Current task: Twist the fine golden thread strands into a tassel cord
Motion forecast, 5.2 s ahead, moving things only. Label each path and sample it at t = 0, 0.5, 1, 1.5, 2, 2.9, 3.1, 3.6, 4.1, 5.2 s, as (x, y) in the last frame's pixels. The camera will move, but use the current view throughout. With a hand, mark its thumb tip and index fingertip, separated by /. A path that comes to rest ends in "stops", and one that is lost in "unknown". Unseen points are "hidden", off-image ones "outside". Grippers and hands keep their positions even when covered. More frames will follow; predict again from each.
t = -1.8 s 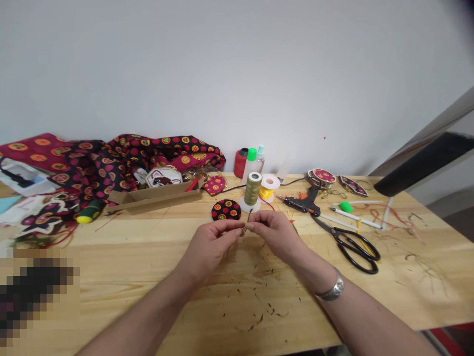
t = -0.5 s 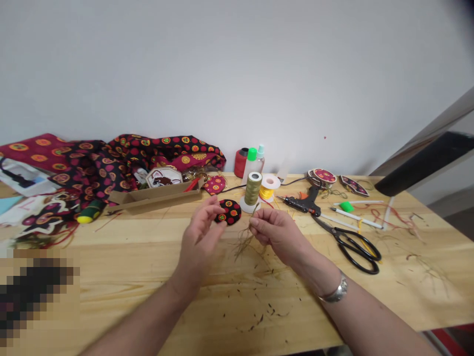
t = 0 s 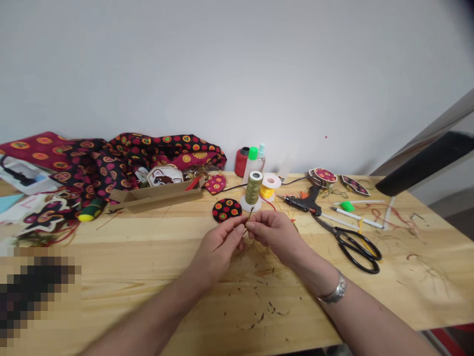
left hand: (245, 227)/(249, 218) (248, 234)/(252, 231) (238, 225)/(237, 208) (251, 235)/(251, 246) (240, 231)/(244, 238) (246, 232)/(251, 230) (246, 231)/(249, 233) (247, 231)/(249, 232) (242, 226)/(242, 229) (237, 224)/(236, 231)
right hand: (246, 224)/(250, 231) (245, 224)/(250, 232) (247, 223)/(253, 232) (246, 224)/(251, 230) (249, 221)/(255, 230) (246, 226)/(250, 234) (245, 226)/(251, 234) (245, 225)/(250, 232) (247, 224)/(242, 229) (241, 250)/(243, 256)

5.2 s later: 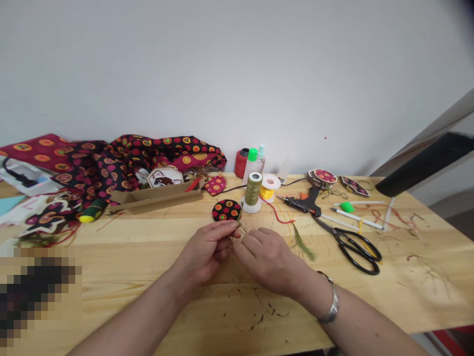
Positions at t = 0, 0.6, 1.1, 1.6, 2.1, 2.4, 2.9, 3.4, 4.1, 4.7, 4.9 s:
golden thread strand bundle: (239, 227) (244, 227) (250, 234) (242, 227) stops
left hand: (237, 225)/(236, 232) (244, 229)/(244, 233) (251, 238)/(246, 256) (241, 227)/(243, 232) (242, 227)/(242, 234) (240, 226)/(241, 234) (244, 228)/(245, 235) (246, 229)/(245, 237) (245, 229)/(244, 238) (243, 230)/(243, 221) (239, 230)/(243, 228)
right hand: (241, 251)/(243, 257) (248, 218)/(249, 222) (248, 221)/(251, 230) (245, 222)/(238, 232) (246, 231)/(239, 228) (249, 227)/(242, 231) (245, 227)/(246, 229) (248, 227)/(248, 233) (245, 227)/(248, 232) (249, 225)/(250, 230) (254, 223)/(252, 228)

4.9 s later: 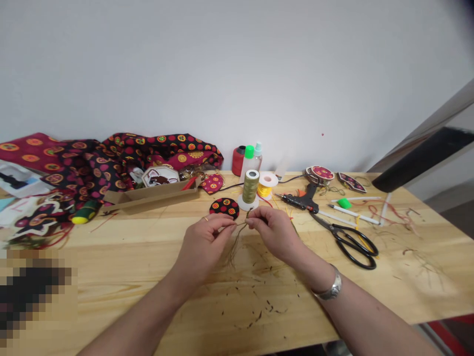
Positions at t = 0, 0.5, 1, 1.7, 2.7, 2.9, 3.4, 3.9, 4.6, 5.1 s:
left hand: (236, 229)/(240, 227) (245, 243)/(252, 240) (244, 244)/(253, 248) (233, 217)/(237, 209) (243, 232)/(249, 232) (237, 228)/(240, 222) (248, 232)/(254, 223) (243, 231)/(247, 234) (243, 231)/(247, 234) (239, 226)/(241, 233)
right hand: (251, 221)/(249, 226) (247, 216)/(251, 223) (247, 217)/(253, 223) (244, 220)/(251, 224) (245, 222)/(249, 229) (246, 221)/(251, 227) (244, 228)/(245, 233) (242, 225)/(247, 233) (242, 226)/(246, 232) (245, 222)/(239, 227)

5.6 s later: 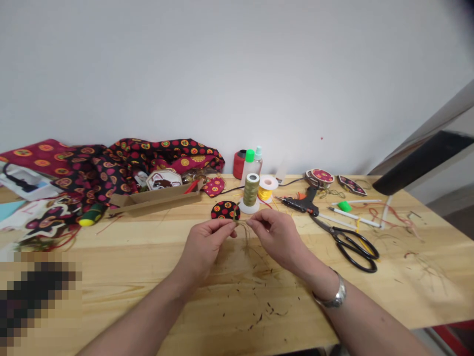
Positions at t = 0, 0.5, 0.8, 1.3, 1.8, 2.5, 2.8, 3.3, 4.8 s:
golden thread strand bundle: (243, 224) (235, 231) (236, 229) (244, 231) (246, 233) (240, 227) (240, 226) (242, 230) (246, 231)
left hand: (235, 223)/(236, 231) (235, 226)/(237, 228) (236, 227)/(236, 229) (245, 234)/(245, 240) (248, 238)/(250, 245) (240, 230)/(242, 233) (240, 229)/(242, 234) (242, 231)/(243, 236) (246, 236)/(247, 240)
right hand: (251, 221)/(251, 228) (242, 247)/(239, 252) (242, 240)/(240, 239) (246, 220)/(248, 227) (249, 219)/(252, 228) (239, 234)/(238, 234) (244, 232)/(237, 233) (241, 230)/(242, 231) (249, 223)/(248, 229)

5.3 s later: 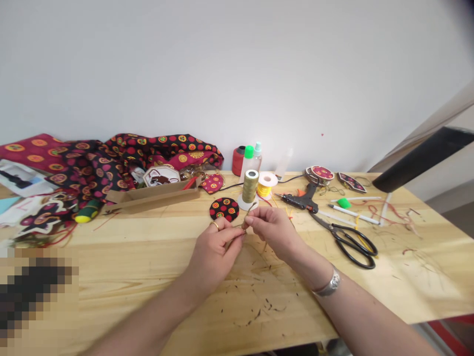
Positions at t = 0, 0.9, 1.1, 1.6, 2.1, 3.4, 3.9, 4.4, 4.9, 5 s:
golden thread strand bundle: (245, 226) (245, 226) (244, 227) (242, 228) (243, 227) (240, 227) (238, 222) (235, 225) stops
left hand: (242, 237)/(250, 234) (229, 221)/(232, 204) (245, 234)/(243, 212) (240, 231)/(246, 229) (243, 229)/(244, 230) (240, 227)/(242, 228) (236, 224)/(237, 226) (236, 222)/(236, 224) stops
right hand: (246, 219)/(247, 226) (245, 218)/(250, 224) (242, 222)/(248, 227) (241, 224)/(244, 230) (242, 223)/(246, 228) (242, 223)/(242, 229) (247, 221)/(243, 227) (240, 237)/(235, 240) (237, 247)/(238, 250) (249, 223)/(244, 227)

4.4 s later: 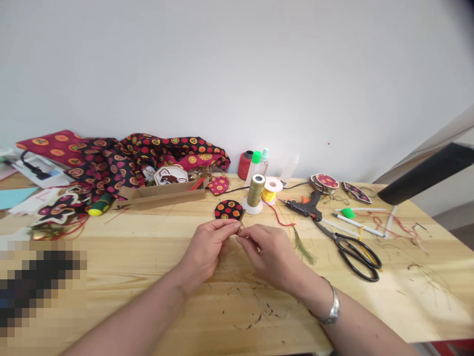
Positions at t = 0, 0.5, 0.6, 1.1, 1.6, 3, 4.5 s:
left hand: (242, 224)/(241, 226) (240, 225)/(237, 229) (240, 225)/(238, 227) (241, 226)/(242, 228) (249, 230)/(249, 235) (244, 229)/(245, 233) (247, 232)/(242, 239)
right hand: (245, 239)/(240, 242) (242, 249)/(243, 252) (255, 226)/(249, 230) (246, 225)/(241, 220) (248, 220)/(249, 229) (247, 224)/(241, 229) (250, 225)/(255, 235)

